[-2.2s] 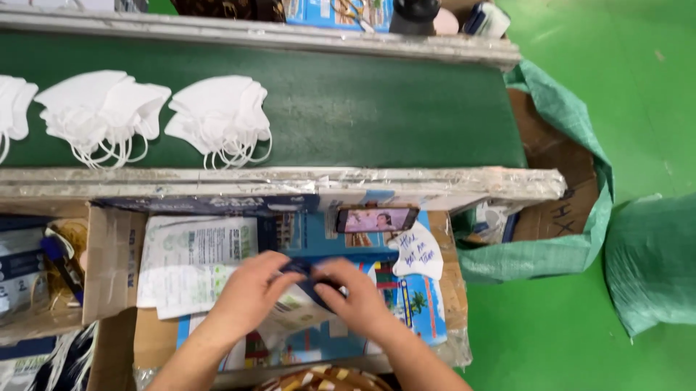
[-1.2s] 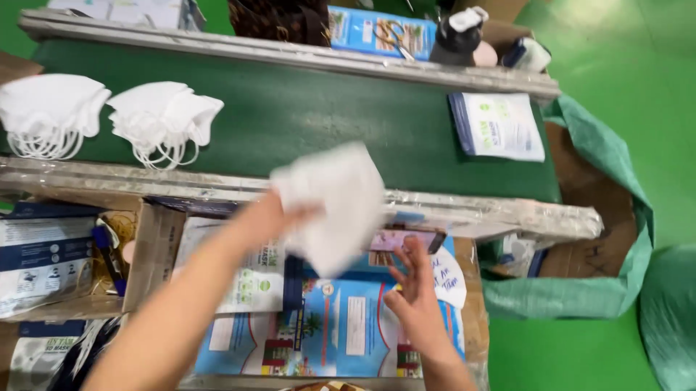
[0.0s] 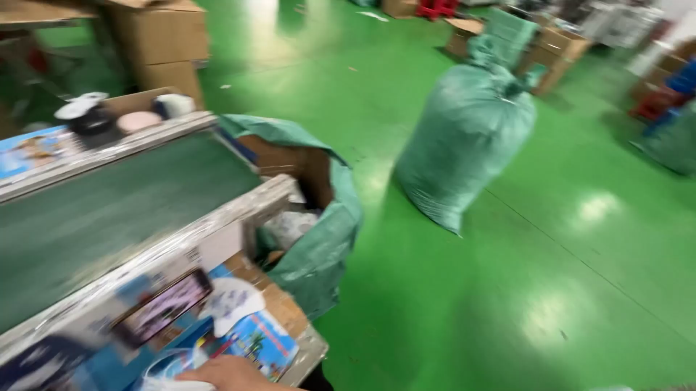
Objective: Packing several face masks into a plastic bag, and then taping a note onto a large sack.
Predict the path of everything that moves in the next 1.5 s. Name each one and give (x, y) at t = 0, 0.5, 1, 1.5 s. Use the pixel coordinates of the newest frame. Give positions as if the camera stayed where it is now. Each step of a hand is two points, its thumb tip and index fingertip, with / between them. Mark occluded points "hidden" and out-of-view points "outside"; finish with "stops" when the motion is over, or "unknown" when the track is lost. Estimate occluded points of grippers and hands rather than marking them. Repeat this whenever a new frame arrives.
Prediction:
stack of white face masks: (172, 376) (158, 390) outside hidden
left hand: (106, 378)/(95, 368) outside outside outside
right hand: (208, 390)/(191, 377) (199, 381)/(195, 367) outside outside

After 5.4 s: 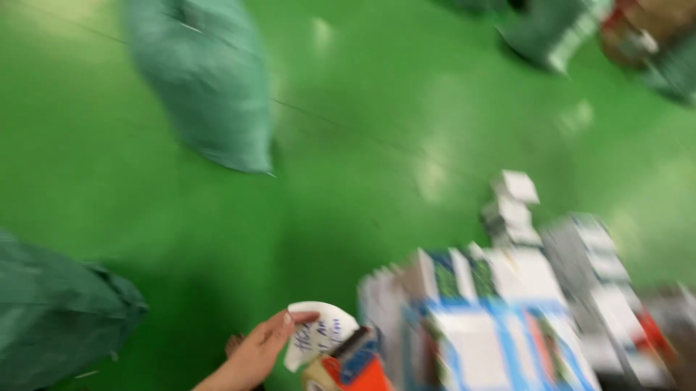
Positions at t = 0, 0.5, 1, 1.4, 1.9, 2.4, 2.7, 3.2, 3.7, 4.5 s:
white mask with handwritten note: (320, 332) (293, 294) (223, 187) (116, 122) (179, 118) (235, 114) (267, 94) (245, 76) (240, 84) (239, 77)
orange tape dispenser: hidden hidden hidden (233, 47) (246, 51) (237, 41) (236, 38) (240, 44) (258, 52) (297, 68)
left hand: (290, 321)/(312, 320) (288, 303)/(296, 307) (222, 198)/(224, 198) (100, 115)/(106, 118) (199, 145)/(195, 153) (224, 127)/(219, 123) (264, 102)/(259, 95) (254, 102)/(245, 96) (244, 104)/(239, 103) (264, 88)/(240, 68)

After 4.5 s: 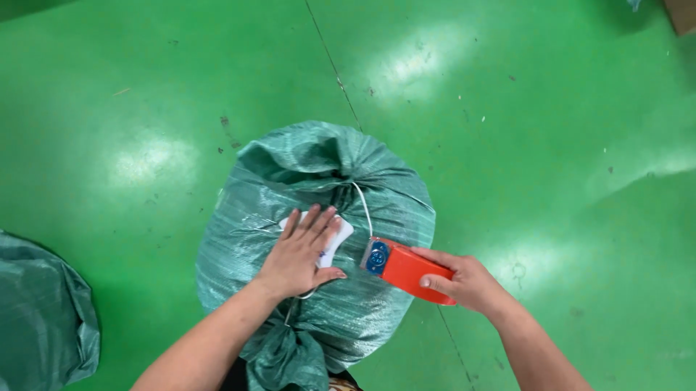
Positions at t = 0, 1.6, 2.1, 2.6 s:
orange tape dispenser: (409, 270) hidden hidden outside
left hand: (343, 276)/(335, 219) (331, 203)/(337, 168) (393, 247)/(404, 236) unknown

